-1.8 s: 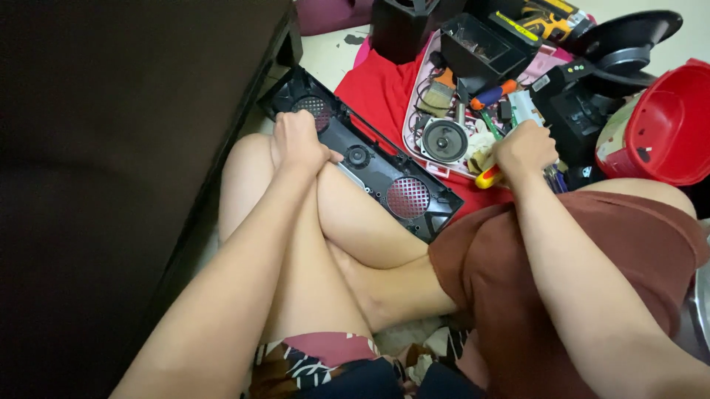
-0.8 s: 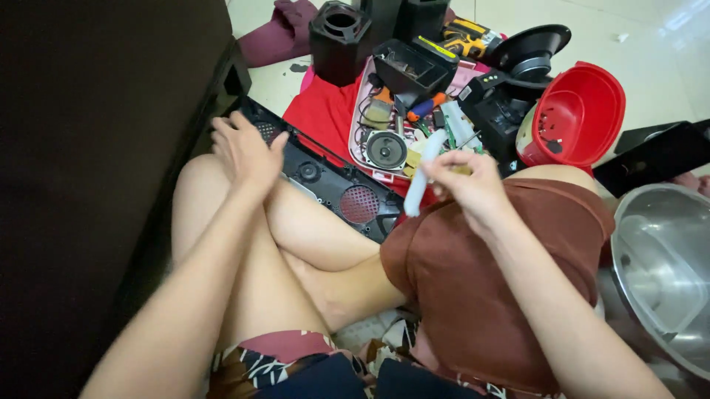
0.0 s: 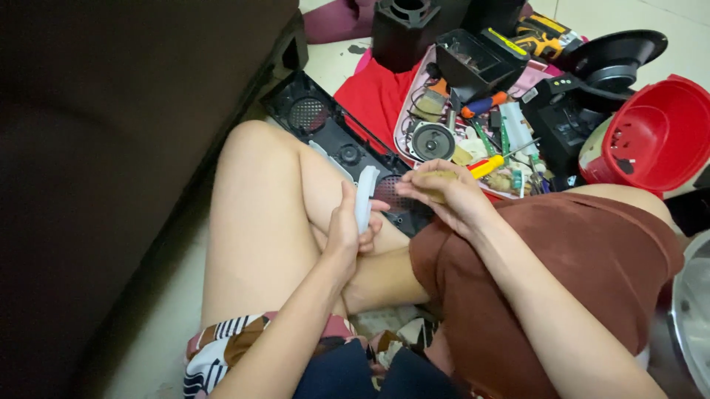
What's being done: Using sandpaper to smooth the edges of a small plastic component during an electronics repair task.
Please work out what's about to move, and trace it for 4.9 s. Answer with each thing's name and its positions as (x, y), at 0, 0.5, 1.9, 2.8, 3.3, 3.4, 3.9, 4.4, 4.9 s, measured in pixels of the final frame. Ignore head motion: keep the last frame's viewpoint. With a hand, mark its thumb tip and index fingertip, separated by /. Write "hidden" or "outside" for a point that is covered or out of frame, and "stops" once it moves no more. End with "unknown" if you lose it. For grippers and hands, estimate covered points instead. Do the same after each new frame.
white plastic strip: (365, 198) (486, 231) (382, 217) (394, 221) (402, 228) (402, 228) (373, 210) (382, 212) (382, 210)
small yellow-backed sandpaper piece: (437, 184) (526, 149) (409, 195) (401, 194) (400, 202) (401, 202) (387, 216) (394, 199) (397, 208)
left hand: (340, 181)/(385, 206) (509, 249)/(469, 236) (369, 192)/(395, 212) (383, 190)/(388, 217) (387, 195)/(386, 228) (388, 194)/(384, 227) (358, 182)/(367, 205) (371, 184)/(373, 208) (371, 182)/(379, 205)
right hand: (415, 177)/(416, 173) (515, 140)/(524, 143) (413, 172)/(415, 193) (407, 174)/(415, 194) (404, 181)/(411, 203) (408, 184)/(413, 207) (387, 215)/(403, 230) (389, 201)/(396, 218) (393, 211)/(400, 222)

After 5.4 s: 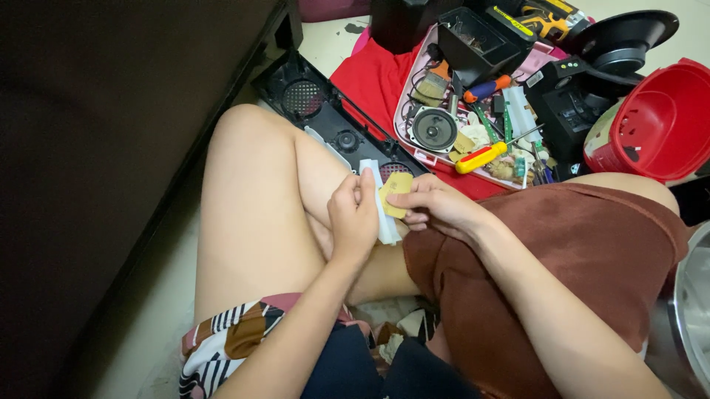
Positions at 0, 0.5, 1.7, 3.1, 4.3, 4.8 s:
small yellow-backed sandpaper piece: (396, 194) (396, 214) (392, 208) (390, 212) (395, 193) (400, 181)
left hand: (367, 171)/(374, 195) (360, 167)/(369, 194) (370, 171)/(369, 193) (364, 172)/(369, 194) (383, 179)/(382, 202) (384, 177)/(388, 198)
right hand: (393, 200)/(400, 211) (391, 223)/(406, 233) (384, 203)/(395, 217) (385, 210)/(397, 223) (392, 188)/(399, 204) (402, 172)/(406, 191)

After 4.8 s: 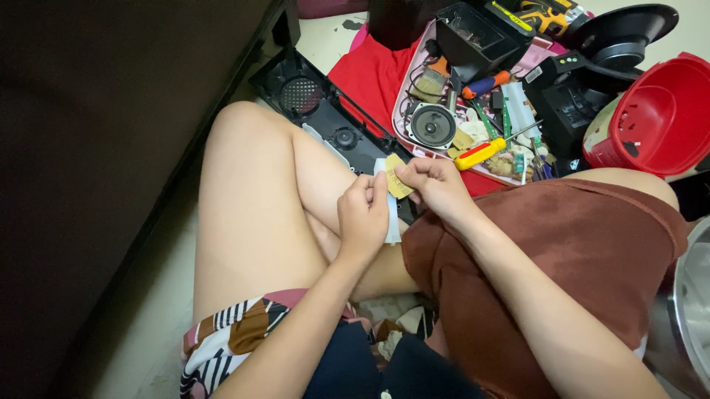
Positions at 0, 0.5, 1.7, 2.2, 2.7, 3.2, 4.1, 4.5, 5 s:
white plastic strip: (389, 202) (373, 195) (383, 196) (382, 198) (392, 206) (383, 200) (372, 189) (350, 161) (280, 165)
small yellow-backed sandpaper piece: (398, 176) (393, 201) (402, 166) (396, 185) (410, 174) (400, 193) (398, 208) (404, 175) (358, 162)
left hand: (382, 172)/(386, 193) (363, 170)/(375, 189) (374, 166)/(382, 182) (370, 169)/(377, 189) (391, 178)/(384, 205) (372, 172)/(375, 195) (360, 167)/(366, 181) (348, 158)/(354, 161) (294, 172)/(275, 162)
right hand: (400, 167)/(404, 186) (387, 197)/(395, 209) (401, 175)/(405, 150) (399, 179)/(394, 182) (410, 165)/(405, 164) (398, 188)/(393, 189) (396, 204)/(387, 204) (414, 168)/(404, 158) (374, 164)/(362, 155)

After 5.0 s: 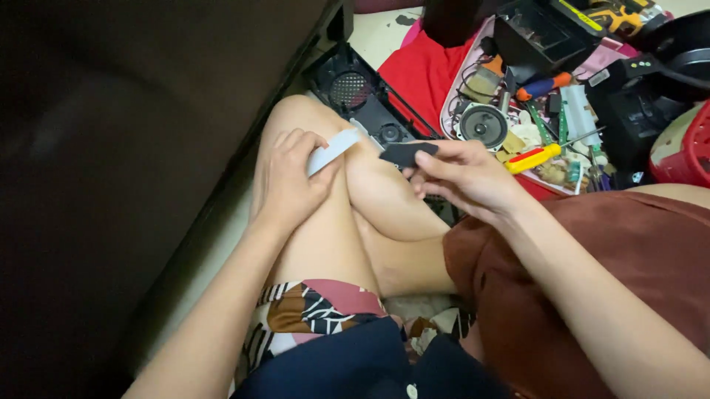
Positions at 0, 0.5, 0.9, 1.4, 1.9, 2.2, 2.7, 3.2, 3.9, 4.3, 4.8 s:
white plastic strip: (331, 153) (360, 163) (363, 157) (365, 161) (368, 165) (368, 164) (371, 167) (370, 168) (370, 168) (371, 169) (368, 164)
small yellow-backed sandpaper piece: (407, 154) (405, 149) (411, 145) (404, 167) (407, 170) (406, 169) (404, 170) (398, 179) (394, 179) (401, 168) (394, 176)
left hand: (343, 161)/(326, 151) (371, 174)/(361, 151) (363, 162)/(360, 138) (363, 165)/(363, 138) stops
right hand: (423, 157)/(411, 148) (415, 156)/(408, 155) (423, 152)/(416, 154) (416, 161)/(412, 145) (412, 163)/(419, 154) (411, 161)/(419, 154) (409, 161)/(414, 155) (401, 170)/(408, 163) (400, 170)/(407, 162) (408, 158)/(414, 151) (401, 167)/(407, 160)

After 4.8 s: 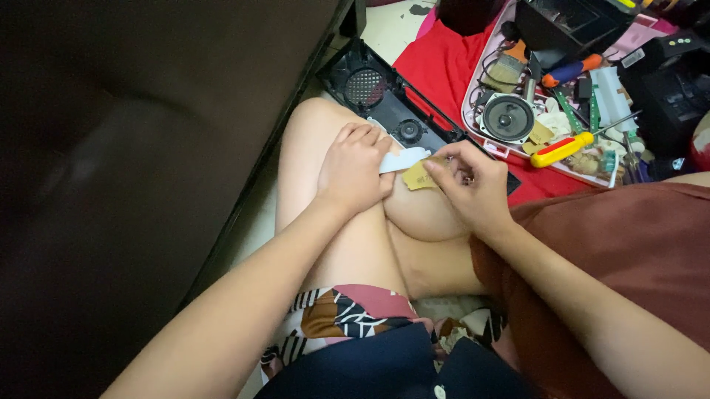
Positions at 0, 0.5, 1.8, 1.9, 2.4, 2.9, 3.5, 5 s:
white plastic strip: (394, 162) (394, 161) (393, 166) (393, 166) (398, 174) (389, 156) (411, 157) (427, 146)
small yellow-backed sandpaper piece: (422, 174) (419, 172) (411, 177) (417, 172) (427, 163) (416, 173) (415, 178) (472, 137)
left hand: (391, 166)/(391, 140) (389, 165)/(396, 146) (390, 169)/(401, 151) (390, 167)/(401, 151) (391, 171)/(395, 160) (385, 160)/(390, 114) (426, 206)/(402, 105) (405, 158)/(397, 155)
right hand: (429, 165)/(435, 157) (430, 167)/(434, 164) (422, 170)/(426, 170) (430, 164)/(434, 163) (439, 154)/(445, 147) (421, 166)/(419, 171) (419, 171)/(419, 174) (488, 123)/(482, 125)

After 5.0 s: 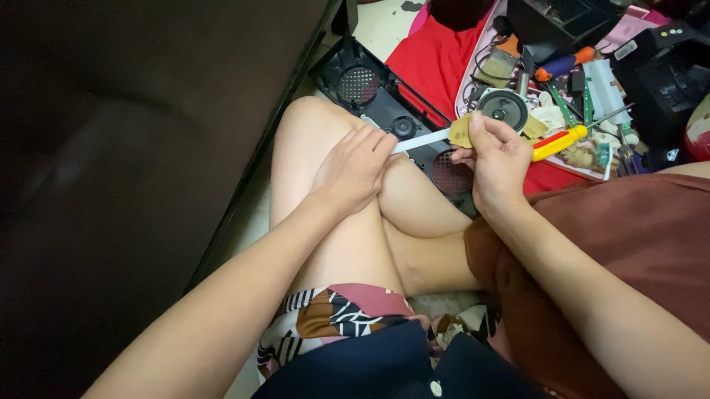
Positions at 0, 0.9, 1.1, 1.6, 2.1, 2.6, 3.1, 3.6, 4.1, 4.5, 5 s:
white plastic strip: (419, 141) (413, 158) (410, 157) (408, 155) (406, 155) (407, 155) (411, 158) (408, 164) (401, 166) (402, 160) (402, 156)
small yellow-backed sandpaper piece: (465, 131) (435, 148) (427, 153) (422, 155) (425, 152) (427, 151) (430, 150) (425, 154) (412, 165) stops
left hand: (397, 154)/(389, 151) (408, 166)/(396, 159) (407, 167)/(398, 157) (405, 164)/(394, 158) (407, 163)/(396, 156) (408, 165)/(394, 158) (408, 166)/(396, 158) (405, 174)/(396, 161) (400, 171)/(401, 146) (391, 171)/(402, 137) (391, 172)/(403, 135)
right hand: (480, 116)/(474, 118) (444, 140)/(447, 144) (432, 146)/(444, 149) (423, 148)/(436, 147) (429, 145)/(439, 146) (434, 145)/(441, 146) (442, 143)/(444, 150) (431, 147)/(436, 154) (414, 163)/(432, 142) (407, 167)/(418, 140) (408, 165)/(416, 142)

